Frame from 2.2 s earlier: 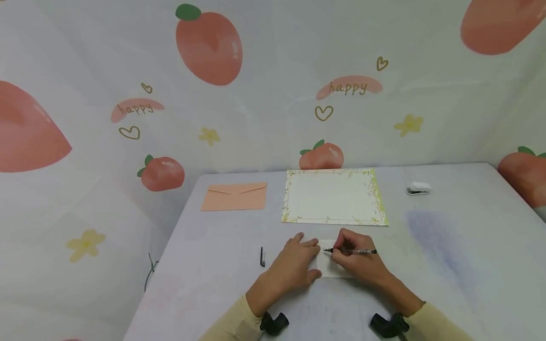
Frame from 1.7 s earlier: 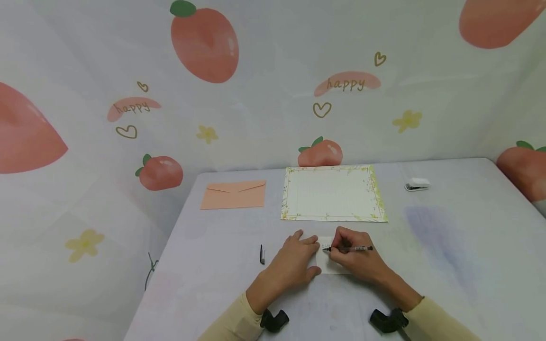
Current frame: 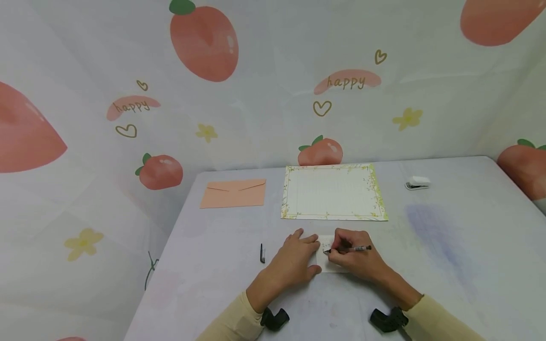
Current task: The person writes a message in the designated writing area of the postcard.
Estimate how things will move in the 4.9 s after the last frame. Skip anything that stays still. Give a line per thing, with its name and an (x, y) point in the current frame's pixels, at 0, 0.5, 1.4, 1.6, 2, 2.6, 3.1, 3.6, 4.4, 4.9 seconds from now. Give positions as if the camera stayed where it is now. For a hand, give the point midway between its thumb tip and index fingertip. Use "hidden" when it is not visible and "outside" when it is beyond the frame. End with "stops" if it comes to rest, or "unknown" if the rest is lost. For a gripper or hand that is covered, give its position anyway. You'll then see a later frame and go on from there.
black gel pen: (348, 249) (354, 243) (351, 248) (351, 248) (353, 248) (353, 249) (355, 247) (356, 248) (357, 250) (361, 246)
right hand: (333, 255) (338, 246) (335, 252) (336, 252) (338, 252) (338, 253) (340, 251) (341, 252) (343, 253) (345, 249)

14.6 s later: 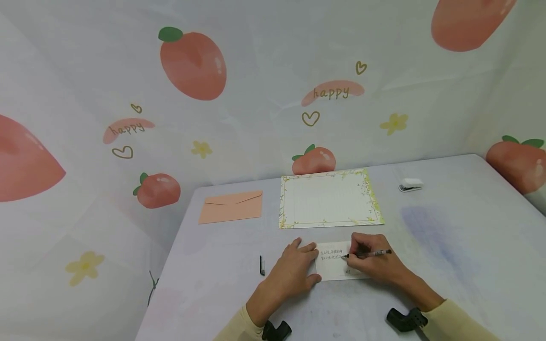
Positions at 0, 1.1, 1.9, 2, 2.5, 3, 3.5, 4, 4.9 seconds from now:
black gel pen: (366, 254) (363, 252) (346, 260) (346, 261) (346, 262) (347, 263) (347, 263) (349, 263) (353, 259)
right hand: (351, 259) (346, 256) (329, 266) (330, 266) (331, 267) (331, 268) (331, 268) (333, 268) (337, 264)

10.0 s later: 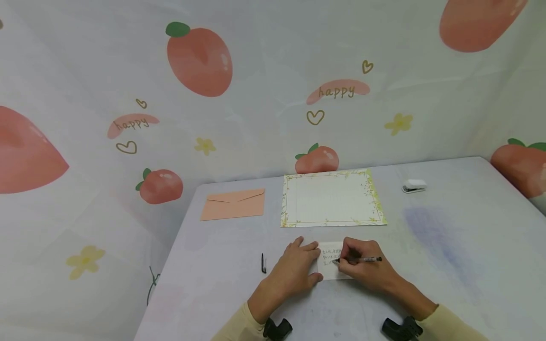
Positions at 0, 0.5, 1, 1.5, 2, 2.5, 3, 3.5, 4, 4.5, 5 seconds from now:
black gel pen: (357, 260) (358, 261) (358, 261) (364, 257) (361, 259) (362, 259) (361, 259) (363, 258) (363, 258) (365, 257) (368, 255)
right hand: (341, 264) (343, 265) (342, 265) (347, 261) (344, 264) (346, 264) (347, 264) (348, 263) (347, 263) (350, 261) (352, 260)

